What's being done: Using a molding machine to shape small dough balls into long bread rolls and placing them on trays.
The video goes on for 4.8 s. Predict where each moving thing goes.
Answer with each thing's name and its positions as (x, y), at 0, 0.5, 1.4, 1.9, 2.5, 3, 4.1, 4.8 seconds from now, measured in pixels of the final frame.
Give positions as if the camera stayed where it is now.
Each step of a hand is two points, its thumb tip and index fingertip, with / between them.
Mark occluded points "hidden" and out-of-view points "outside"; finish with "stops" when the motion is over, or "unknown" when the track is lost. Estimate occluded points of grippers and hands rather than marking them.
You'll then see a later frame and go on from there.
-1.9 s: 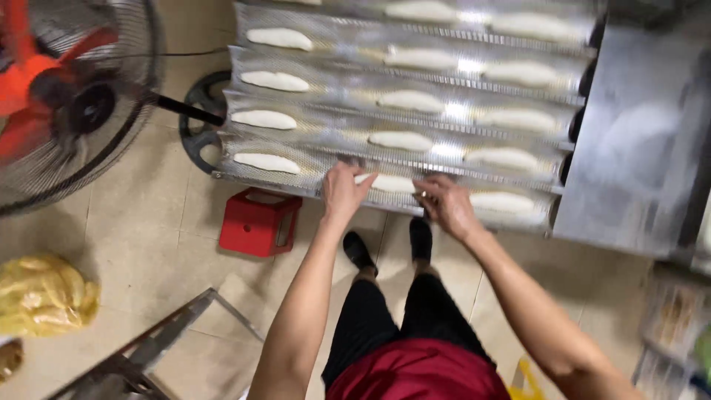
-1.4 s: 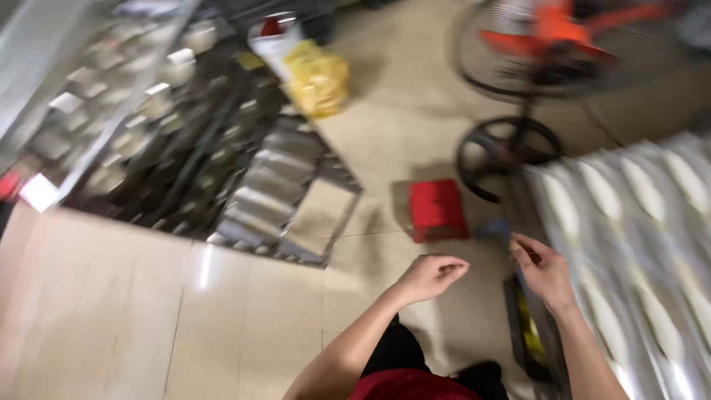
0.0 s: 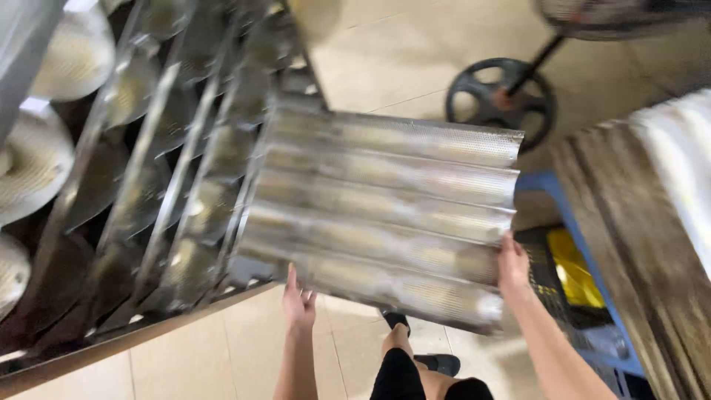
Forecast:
perforated metal baguette tray: (378, 217) (649, 314) outside hidden hidden hidden hidden hidden
left hand: (293, 276)/(300, 271) (465, 279)/(463, 276) outside outside outside outside outside outside
right hand: (501, 237)/(496, 240) outside outside outside outside outside outside outside

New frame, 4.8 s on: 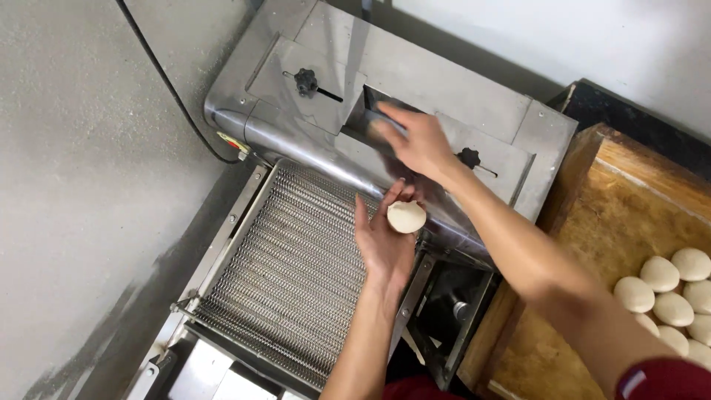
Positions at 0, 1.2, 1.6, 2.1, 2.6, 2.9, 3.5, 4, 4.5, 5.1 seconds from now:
round dough ball: hidden (539, 228) (482, 214) (504, 248) (359, 246) (386, 209) (409, 168) hidden hidden hidden
round dough ball: (697, 118) (697, 118) (640, 196) (571, 182) (344, 123) hidden hidden hidden hidden hidden
round dough ball: (660, 273) (660, 273) (660, 273) (609, 267) (346, 221) (347, 166) hidden hidden hidden hidden
left hand: (355, 196)/(403, 183) (554, 244)/(541, 216) (510, 184)/(502, 182) (552, 257)/(536, 232) (330, 207)/(357, 199) (335, 178)/(369, 165) (337, 186)/(366, 150) (264, 304)/(292, 268) outside outside
right hand: (379, 127)/(380, 106) (692, 212)/(704, 199) (636, 205)/(642, 188) (613, 167)/(591, 161) (336, 126)/(336, 102) (366, 167)/(365, 141) (400, 182)/(400, 153) (493, 149)/(488, 127) (265, 393)/(249, 375) outside

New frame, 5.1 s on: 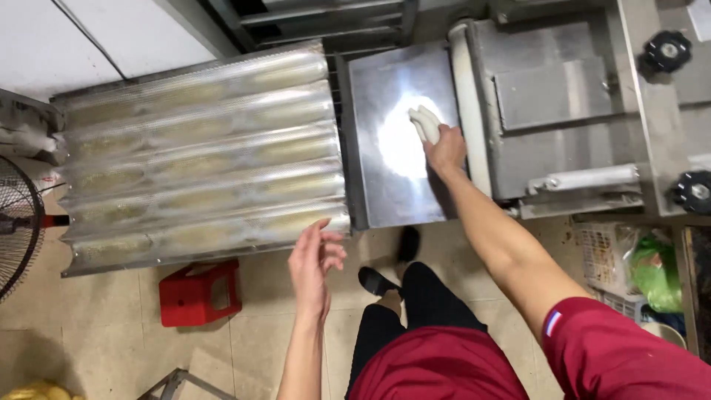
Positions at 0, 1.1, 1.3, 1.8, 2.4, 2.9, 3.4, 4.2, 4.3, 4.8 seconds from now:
long dough roll: (428, 126) (272, 75) stops
long dough roll: hidden (433, 131) (433, 131) (412, 135) (271, 116) (286, 106) stops
long dough roll: hidden hidden hidden hidden (455, 127) (455, 127) (435, 122) (297, 150) (281, 147) (285, 142)
long dough roll: hidden hidden hidden hidden hidden hidden hidden (396, 117) (396, 117) (431, 126)
left hand: (315, 230)/(327, 219) (253, 81)/(241, 83) (257, 101)/(259, 104) (362, 131)/(370, 139) (266, 117)/(273, 112) (268, 123)/(265, 109) (380, 143)/(384, 136) (298, 150)/(305, 150) (282, 148)/(288, 148) (302, 151)/(300, 151)
right hand: (428, 141)/(439, 127) (345, 93)/(348, 87) (433, 146)/(441, 140) (405, 144)/(411, 127) (287, 119)/(283, 106) (459, 132)/(465, 123) (439, 152)/(447, 135) (315, 162)/(311, 144) (301, 155)/(297, 141) (449, 154)/(457, 134)

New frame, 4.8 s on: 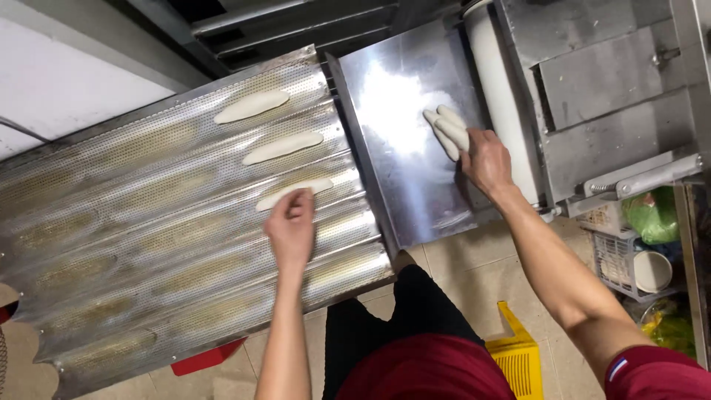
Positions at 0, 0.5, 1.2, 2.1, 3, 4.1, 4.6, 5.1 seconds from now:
long dough roll: (452, 132) (374, 216) (290, 225) (290, 225) (290, 225) (290, 225) (290, 225) hidden
long dough roll: (452, 117) (452, 117) (451, 118) (389, 224) (327, 263) (327, 263) (327, 263) hidden
long dough roll: (440, 134) (440, 134) (440, 134) (440, 134) (433, 124) (98, 148) (81, 132) hidden
left hand: (310, 193)/(304, 190) (370, 209)/(374, 199) (291, 222)/(271, 223) (356, 218)/(367, 212) (352, 212)/(349, 204) (112, 150)/(110, 147) (345, 179)/(348, 168) outside
right hand: (465, 152)/(470, 129) (400, 220)/(387, 205) (454, 126)/(462, 118) (397, 234)/(383, 216) (436, 132)/(443, 118) (166, 138)/(152, 127) (473, 161)/(472, 145) outside

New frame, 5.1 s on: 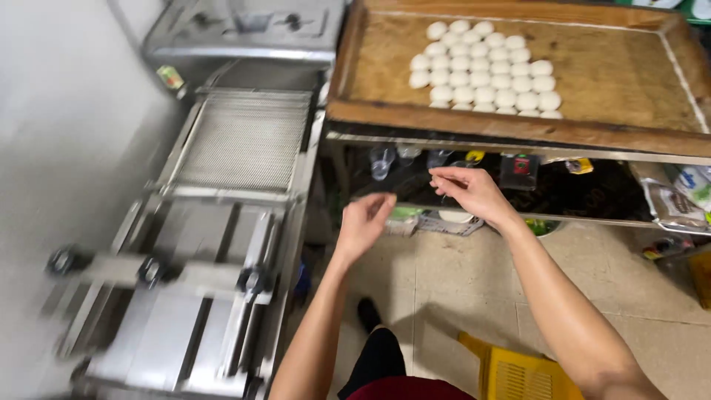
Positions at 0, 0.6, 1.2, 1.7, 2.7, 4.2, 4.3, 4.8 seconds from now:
round dough ball: (419, 79) (437, 76) (402, 77) (363, 78) (307, 78) hidden hidden hidden
round dough ball: (541, 69) (567, 37) (576, 46) (393, 21) hidden hidden hidden hidden
round dough ball: (420, 63) (420, 63) (414, 107) (371, 84) (298, 65) hidden hidden hidden
round dough ball: (437, 30) (437, 30) (437, 30) (437, 30) (437, 30) (442, 87) (433, 84) (386, 100)
round dough ball: (483, 28) (483, 28) (483, 28) (483, 28) hidden (506, 79) (501, 76) (496, 64)
round dough ball: (459, 27) (459, 27) (459, 27) (459, 27) (459, 27) (459, 27) (459, 27) (466, 68)
left hand: (391, 201)/(388, 200) (441, 84)/(421, 80) (421, 105)/(410, 104) (380, 91)/(369, 86) (284, 99)/(311, 87) (454, 77)/(443, 64) (441, 62)/(434, 66) (466, 56)/(459, 44)
right hand: (439, 181)/(433, 170) (558, 65)/(561, 57) (568, 87)/(572, 77) (404, 50)/(398, 45) (296, 64)/(295, 58) (501, 85)/(505, 71) (498, 81)/(498, 75) (502, 49)/(492, 50)

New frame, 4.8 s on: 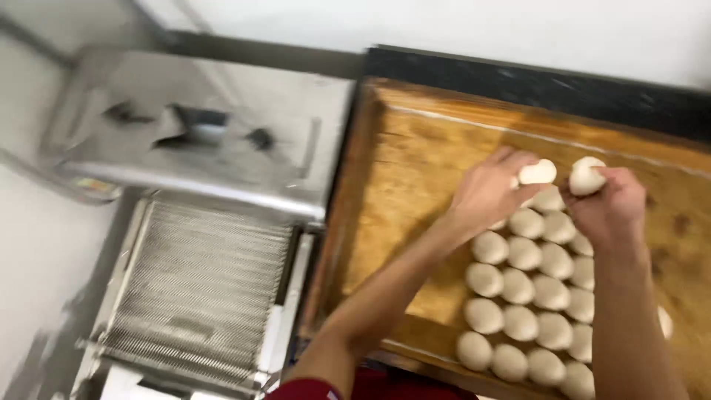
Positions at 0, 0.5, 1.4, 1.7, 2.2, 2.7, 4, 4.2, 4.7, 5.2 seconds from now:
round dough ball: (400, 187) (255, 213) (259, 163) (266, 117) hidden hidden hidden hidden hidden hidden
round dough ball: (587, 176) (251, 106) hidden hidden hidden hidden hidden hidden hidden hidden
round dough ball: (537, 172) (274, 180) hidden hidden hidden hidden hidden hidden hidden hidden
left hand: (539, 186)/(535, 160) (303, 190)/(314, 178) (268, 174)/(305, 148) (262, 186)/(297, 157) (187, 268)/(216, 249) outside outside outside outside outside
right hand: (606, 166)/(589, 157) (308, 121)/(308, 103) (315, 167)/(316, 149) (301, 118)/(314, 94) (415, 133)/(413, 126) outside outside outside outside outside

